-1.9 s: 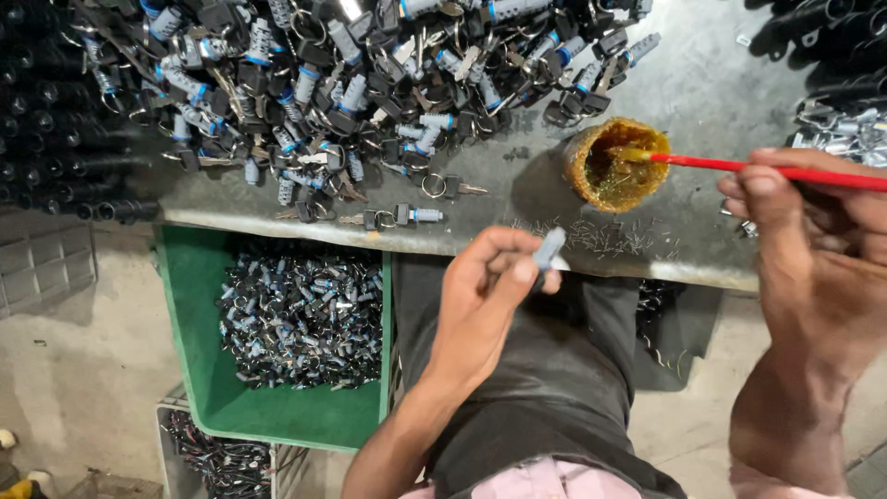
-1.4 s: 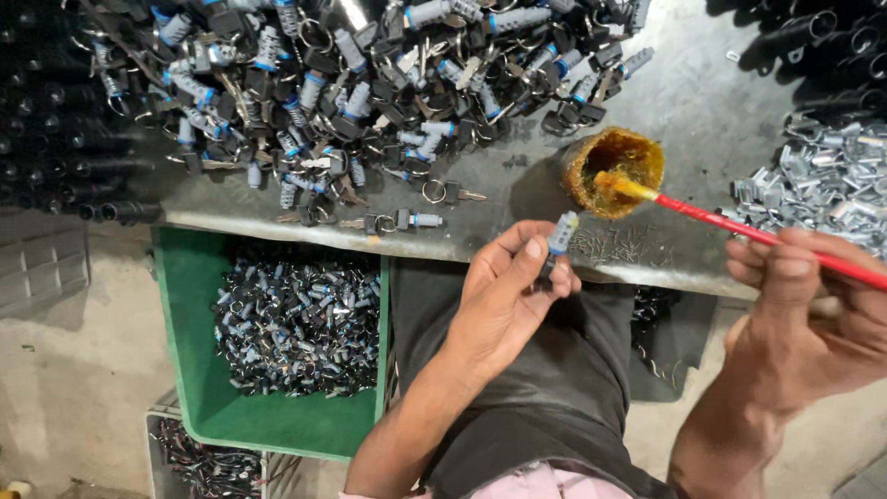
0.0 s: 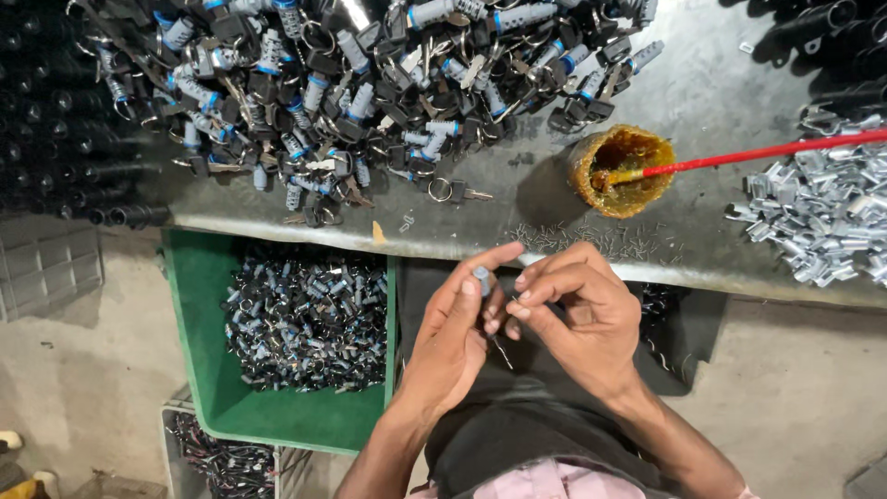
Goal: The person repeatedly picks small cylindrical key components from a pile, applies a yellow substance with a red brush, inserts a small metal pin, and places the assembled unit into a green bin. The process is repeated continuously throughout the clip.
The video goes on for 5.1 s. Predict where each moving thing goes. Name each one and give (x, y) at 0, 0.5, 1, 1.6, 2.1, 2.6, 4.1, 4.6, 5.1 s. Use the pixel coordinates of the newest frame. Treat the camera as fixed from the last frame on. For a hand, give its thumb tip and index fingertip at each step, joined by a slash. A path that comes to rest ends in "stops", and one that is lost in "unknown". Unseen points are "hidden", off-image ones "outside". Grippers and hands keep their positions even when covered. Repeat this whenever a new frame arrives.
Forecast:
red brush: (748, 155) (748, 155) (748, 155) (792, 193) (781, 241) (763, 198) (763, 198) (787, 216) (777, 236)
grey lock cylinder with keys: (482, 280) (514, 292) (521, 298) (546, 293) (579, 221) hidden hidden hidden hidden
grey lock cylinder with keys: hidden hidden hidden hidden hidden hidden (526, 290) (568, 265) (589, 219)
left hand: (474, 280)/(513, 251) (503, 303)/(524, 284) (511, 306)/(539, 288) (529, 306)/(526, 284) (550, 235)/(569, 225) (429, 236)/(411, 221) (515, 296)/(530, 284) (547, 278)/(551, 260) (563, 228)/(581, 219)
right hand: (517, 306)/(530, 296) (533, 306)/(542, 294) (546, 311)/(559, 295) (765, 188)/(773, 170) (808, 250)/(801, 248) (666, 237)/(665, 218) (538, 305)/(554, 286) (766, 208)/(785, 189) (814, 249)/(804, 249)

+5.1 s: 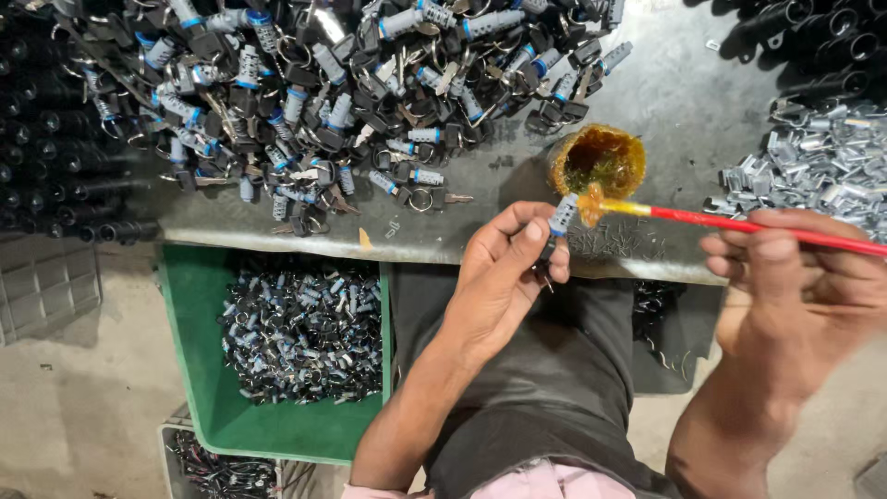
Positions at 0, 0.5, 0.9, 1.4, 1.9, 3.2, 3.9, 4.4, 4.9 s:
red brush: (741, 227) (730, 230) (719, 184) (719, 184) (719, 184) (719, 184) (719, 184) (751, 217) (744, 239)
grey lock cylinder with keys: (561, 218) (544, 231) hidden hidden hidden hidden hidden hidden hidden
grey lock cylinder with keys: (425, 177) (425, 177) (425, 177) (344, 238) (451, 285) (495, 282) (522, 308) (540, 253) (552, 225)
left hand: (536, 228)/(555, 218) (521, 228)/(539, 217) (406, 245)/(409, 228) (366, 242)/(350, 233) (489, 284)/(490, 282) (485, 286)/(504, 272) (506, 304)/(531, 294) (524, 268)/(525, 252) (525, 235)/(540, 226)
right hand: (775, 238)/(767, 239) (745, 232)/(747, 232) (627, 246)/(620, 228) (494, 278)/(490, 234) (509, 293)/(510, 276) (517, 292)/(524, 277) (536, 321)/(564, 283) (722, 193)/(730, 190) (755, 229)/(753, 223)

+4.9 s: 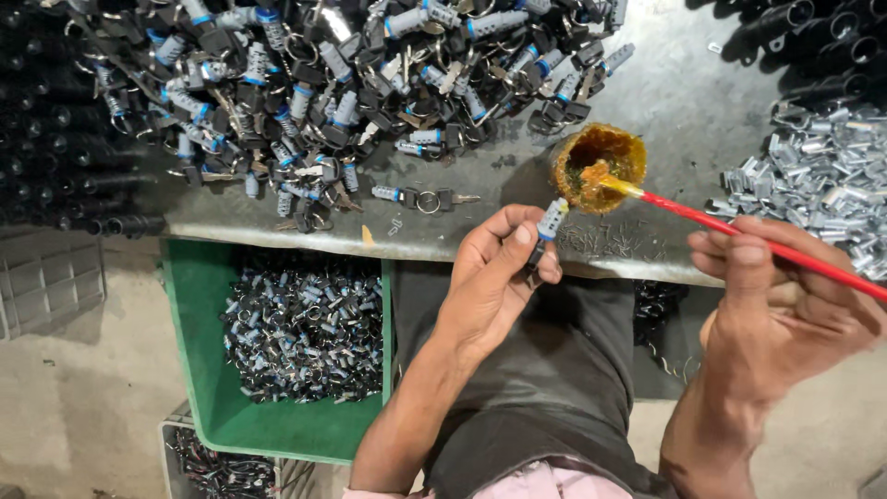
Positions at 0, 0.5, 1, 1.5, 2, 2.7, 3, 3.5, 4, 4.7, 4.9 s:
red brush: (741, 236) (722, 216) (722, 216) (722, 216) (722, 216) (722, 216) (733, 203) (742, 223) (720, 213) stops
grey lock cylinder with keys: (389, 194) (389, 194) (372, 235) (490, 276) (505, 288) (529, 269) (551, 224) (555, 230) hidden hidden hidden
grey lock cylinder with keys: (425, 137) (425, 137) (425, 137) (425, 137) (425, 137) (425, 137) (425, 137) (425, 137) (436, 135) (367, 245) (450, 281)
left hand: (523, 232)/(539, 223) (351, 306)/(344, 290) (381, 238)/(355, 231) (485, 289)/(496, 262) (497, 296)/(510, 280) (516, 282)/(521, 263) (529, 235)/(543, 224) (531, 220)/(554, 211) (431, 157)/(425, 133) (353, 232)/(382, 227) (462, 276)/(471, 280)
right hand: (751, 225)/(749, 219) (503, 289)/(495, 249) (471, 275)/(464, 242) (533, 282)/(539, 274) (525, 297)/(534, 288) (676, 241)/(716, 207) (738, 206)/(742, 200) (771, 231)/(769, 226) (563, 296)/(566, 275) (499, 275)/(491, 249) (511, 296)/(515, 284)

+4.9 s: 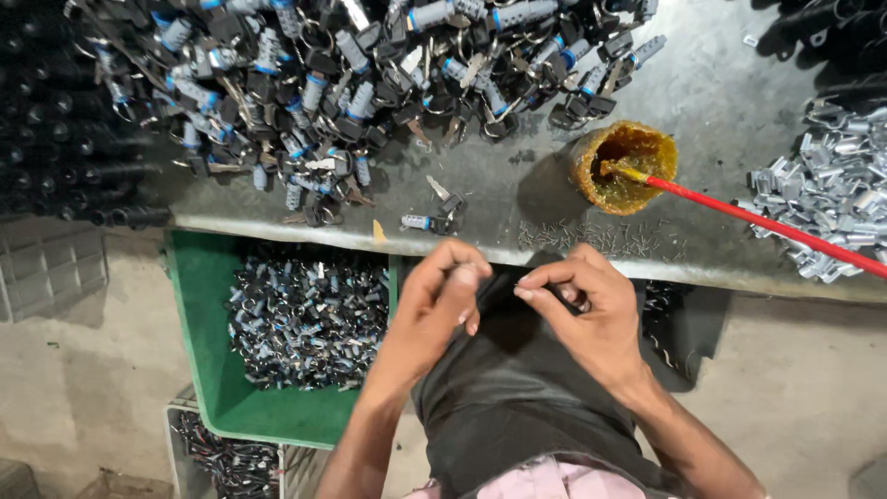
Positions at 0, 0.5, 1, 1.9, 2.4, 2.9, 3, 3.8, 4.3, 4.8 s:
red brush: (748, 216) (748, 216) (748, 216) (748, 216) (748, 216) (765, 198) (760, 211) (739, 228) stops
grey lock cylinder with keys: (464, 277) (495, 246) (485, 256) (511, 272) (532, 287) (574, 213) (570, 201) hidden hidden hidden
grey lock cylinder with keys: (420, 222) (420, 222) (420, 222) (420, 222) (420, 222) (420, 222) (420, 222) (428, 217) (478, 274) (522, 290)
left hand: (476, 273)/(485, 276) (506, 246)/(494, 244) (503, 251)/(501, 256) (507, 285)/(517, 263) (513, 299)/(529, 275) (549, 222)/(561, 209) (541, 219)/(553, 207) (422, 230)/(419, 204) (474, 283)/(488, 261) (511, 299)/(527, 280)
right hand: (523, 293)/(528, 281) (526, 264)/(530, 251) (521, 267)/(527, 253) (530, 286)/(541, 276) (613, 287)/(657, 237) (788, 203)/(790, 190) (817, 218)/(814, 208) (504, 274)/(501, 229) (536, 287)/(540, 276) (542, 301)/(547, 292)

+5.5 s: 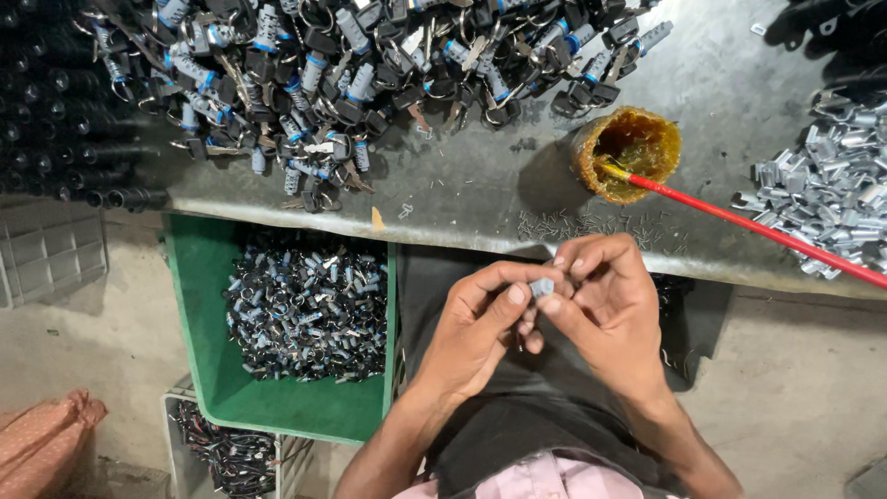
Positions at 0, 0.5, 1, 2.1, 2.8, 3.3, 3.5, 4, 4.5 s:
red brush: (743, 222) (774, 222) (758, 232) (757, 220) stops
grey lock cylinder with keys: (541, 288) (564, 236) (578, 201) hidden hidden hidden hidden hidden hidden
grey lock cylinder with keys: hidden hidden hidden hidden hidden (476, 170) (383, 189) (510, 277) (524, 283)
left hand: (525, 291)/(551, 278) (543, 248)/(548, 227) (546, 217)/(562, 209) (566, 96)/(582, 82) (443, 216)/(477, 191) (469, 176)/(478, 153) (379, 199)/(404, 187) (499, 291)/(513, 274) (509, 295)/(518, 272)
right hand: (550, 307)/(580, 272) (767, 219)/(770, 212) (780, 240)/(775, 242) (624, 270)/(627, 238) (491, 267)/(509, 210) (520, 255)/(518, 243) (527, 250)/(525, 237) (528, 294)/(536, 282) (654, 264)/(721, 207)

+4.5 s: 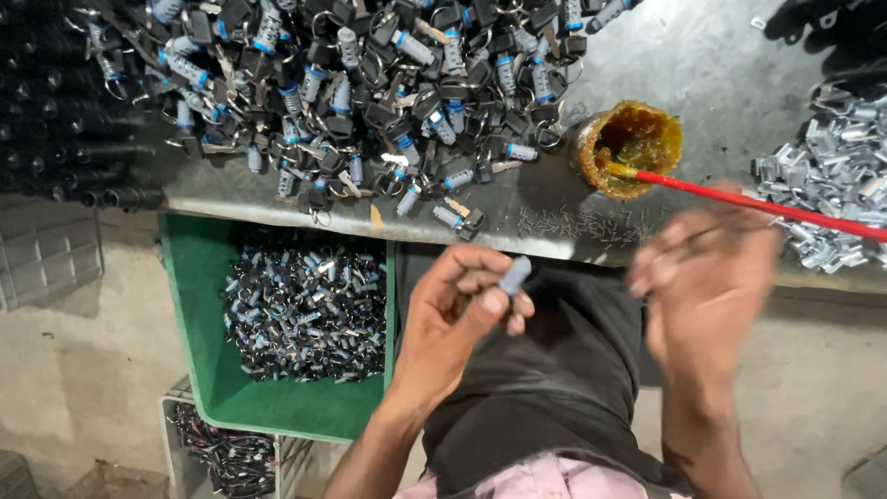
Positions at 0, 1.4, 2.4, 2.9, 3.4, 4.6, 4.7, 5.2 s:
red brush: (746, 202) (746, 202) (746, 202) (746, 202) (746, 202) (763, 236) (763, 221) (747, 212)
grey lock cylinder with keys: (450, 218) (441, 230) (456, 307) (507, 283) (520, 291) (576, 217) (558, 237) hidden
left hand: (499, 290)/(509, 267) (429, 232)/(431, 224) (470, 305)/(481, 285) (501, 298)/(510, 276) (504, 300)/(521, 280) (548, 224)/(558, 216) (529, 248)/(549, 220) (446, 240)/(433, 224)
right hand: (642, 255)/(707, 197) (491, 248)/(469, 211) (524, 299)/(538, 286) (525, 298)/(533, 288) (534, 302)/(544, 290) (786, 236)/(787, 232) (763, 220)/(768, 215) (527, 259)/(526, 225)

